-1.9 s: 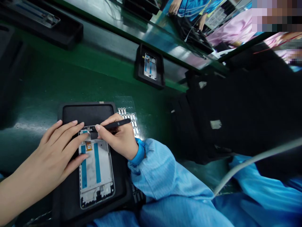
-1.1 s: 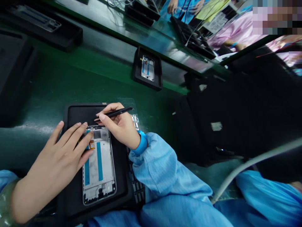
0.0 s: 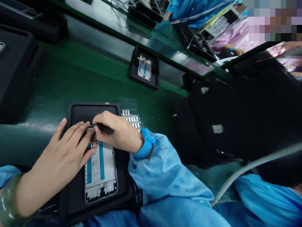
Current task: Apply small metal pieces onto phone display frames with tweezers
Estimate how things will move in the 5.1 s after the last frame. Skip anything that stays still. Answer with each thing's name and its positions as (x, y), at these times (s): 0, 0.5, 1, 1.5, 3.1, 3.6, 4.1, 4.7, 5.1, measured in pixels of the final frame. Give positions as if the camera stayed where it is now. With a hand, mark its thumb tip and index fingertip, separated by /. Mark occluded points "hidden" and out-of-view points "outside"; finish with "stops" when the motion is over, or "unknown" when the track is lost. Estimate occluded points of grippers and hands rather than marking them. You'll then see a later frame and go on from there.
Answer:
black tweezers: (103, 128) (113, 120) (110, 122) (112, 117) (128, 58) hidden hidden (162, 113) (145, 108)
black tray with phone frame: (100, 160) (100, 160) (100, 160) (100, 160) (83, 87) (61, 18) stops
black tray with phone frame: (144, 67) (144, 67) (144, 67) (144, 67) (144, 67) (128, 52) (113, 91) (94, 158) (93, 153)
left hand: (91, 149)/(93, 130) (92, 150)/(95, 130) (92, 150)/(94, 130) (93, 149)/(94, 130) (64, 128)/(58, 100) (68, 128)/(68, 108) (70, 126)/(68, 109) (100, 141)/(105, 123) (132, 149)/(133, 135)
right hand: (97, 129)/(92, 127) (98, 123)/(101, 120) (96, 124)/(96, 122) (98, 119)/(101, 119) (124, 66)/(124, 65) (122, 72)/(124, 66) (117, 121)/(115, 114) (162, 105)/(150, 112) (136, 104)/(139, 108)

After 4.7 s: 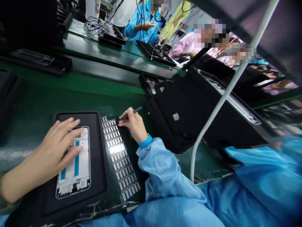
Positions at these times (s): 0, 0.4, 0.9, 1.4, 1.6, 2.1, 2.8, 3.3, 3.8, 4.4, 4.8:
black tweezers: (131, 113) (119, 112) (118, 112) (119, 111) (122, 110) (113, 115) (94, 110) (86, 115) (85, 118) (84, 118) (88, 109)
small metal piece: hidden hidden hidden hidden (109, 115) (94, 125) (74, 123) (69, 125) (68, 129) (69, 129) hidden
left hand: (80, 146)/(84, 130) (113, 149)/(113, 137) (112, 148)/(112, 137) (112, 148)/(113, 137) (111, 145)/(112, 135) (96, 126)/(97, 129) (66, 136)/(72, 125) (63, 151)/(67, 136) (63, 152)/(68, 138) (63, 147)/(72, 135) (67, 146)/(72, 135)
right hand: (128, 107)/(124, 114) (111, 110)/(115, 113) (110, 109)/(114, 112) (113, 110)/(114, 110) (116, 105)/(117, 107) (100, 116)/(102, 113) (80, 111)/(87, 112) (73, 113)/(80, 115) (70, 118)/(78, 119) (70, 121)/(76, 119) (74, 110)/(79, 110)

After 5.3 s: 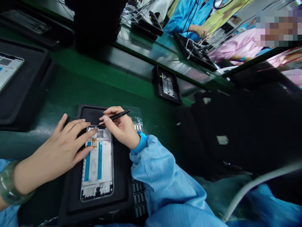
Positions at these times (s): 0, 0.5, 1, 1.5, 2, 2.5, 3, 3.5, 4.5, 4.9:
black tweezers: (115, 117) (111, 122) (110, 122) (111, 124) (111, 125) (116, 121) (114, 123) (114, 123) (116, 121) (118, 117)
left hand: (89, 145)/(96, 132) (90, 146)/(96, 131) (90, 145)/(96, 131) (90, 146)/(96, 131) (90, 146)/(96, 131) (90, 142)/(94, 129) (92, 128)/(94, 125) (92, 127)/(93, 125) (93, 126)/(91, 126) (92, 127)/(91, 127)
right hand: (103, 118)/(104, 113) (100, 122)/(99, 122) (97, 122)/(96, 121) (99, 123)/(97, 122) (98, 124)/(97, 124) (103, 121)/(102, 117) (100, 123)/(99, 119) (101, 123)/(100, 121) (101, 121)/(102, 119) (104, 118)/(105, 114)

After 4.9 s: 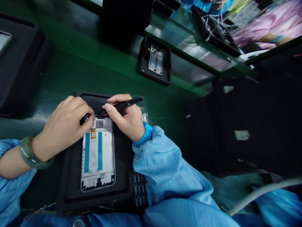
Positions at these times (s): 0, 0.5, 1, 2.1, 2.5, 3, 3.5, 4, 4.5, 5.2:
black tweezers: (121, 106) (115, 109) (114, 114) (112, 122) (116, 107) (111, 110) (105, 105) (111, 103) (112, 107) (111, 106)
left hand: (92, 117)/(92, 116) (92, 123)/(91, 115) (92, 122)/(90, 114) stops
right hand: (105, 106)/(106, 102) (99, 111)/(100, 106) (96, 117)/(96, 112) (94, 124)/(92, 120) (99, 111)/(100, 106) (97, 111)/(97, 109) (91, 107)/(92, 106) (96, 105)/(97, 104) (95, 108)/(96, 108) (94, 109)/(96, 107)

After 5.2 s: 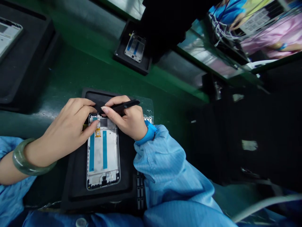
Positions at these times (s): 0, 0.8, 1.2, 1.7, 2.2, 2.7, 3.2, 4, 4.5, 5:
black tweezers: (120, 107) (121, 113) (120, 112) (119, 111) (111, 140) (125, 100) (116, 105) (119, 104) (143, 88) (124, 90)
black tray with phone frame: (103, 149) (103, 149) (103, 149) (103, 149) (103, 149) (103, 149) (103, 149) (103, 149) (103, 149) (106, 134)
left hand: (97, 121)/(95, 113) (96, 120)/(95, 113) (96, 121)/(95, 113) (96, 121)/(95, 113) (94, 120)/(95, 115) (95, 120)/(93, 112) (95, 120)/(93, 111) (95, 120)/(93, 112) (95, 120)/(92, 110) (84, 88)/(82, 76)
right hand: (103, 109)/(104, 107) (102, 115)/(103, 111) (101, 115)/(102, 110) (101, 114)/(102, 111) (100, 130)/(95, 128) (105, 103)/(108, 93) (99, 107)/(100, 101) (101, 105)/(102, 100) (125, 90)/(119, 89) (130, 91)/(124, 84)

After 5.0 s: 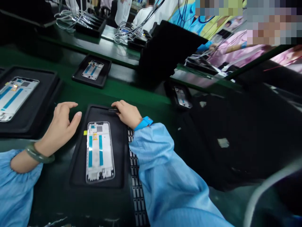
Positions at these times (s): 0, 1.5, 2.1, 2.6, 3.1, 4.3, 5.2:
black tweezers: (114, 110) (160, 131) (146, 121) (146, 122) (148, 121) (139, 135) (113, 128)
black tray with phone frame: (100, 149) (140, 87) stops
black tray with phone frame: (93, 70) (92, 138) (100, 172) stops
small metal piece: hidden hidden hidden hidden (134, 127) (114, 139) (96, 136)
left hand: (80, 113)/(79, 105) (87, 180)/(97, 180) (137, 163)/(134, 147) (136, 161)/(135, 148) (137, 162)/(136, 149) (115, 142)/(111, 148) (93, 158)/(92, 142)
right hand: (118, 110)/(113, 106) (152, 127)/(149, 128) (135, 119)/(138, 121) (136, 119)/(138, 121) (137, 119)/(139, 120) (122, 135)/(122, 130) (99, 129)/(106, 130)

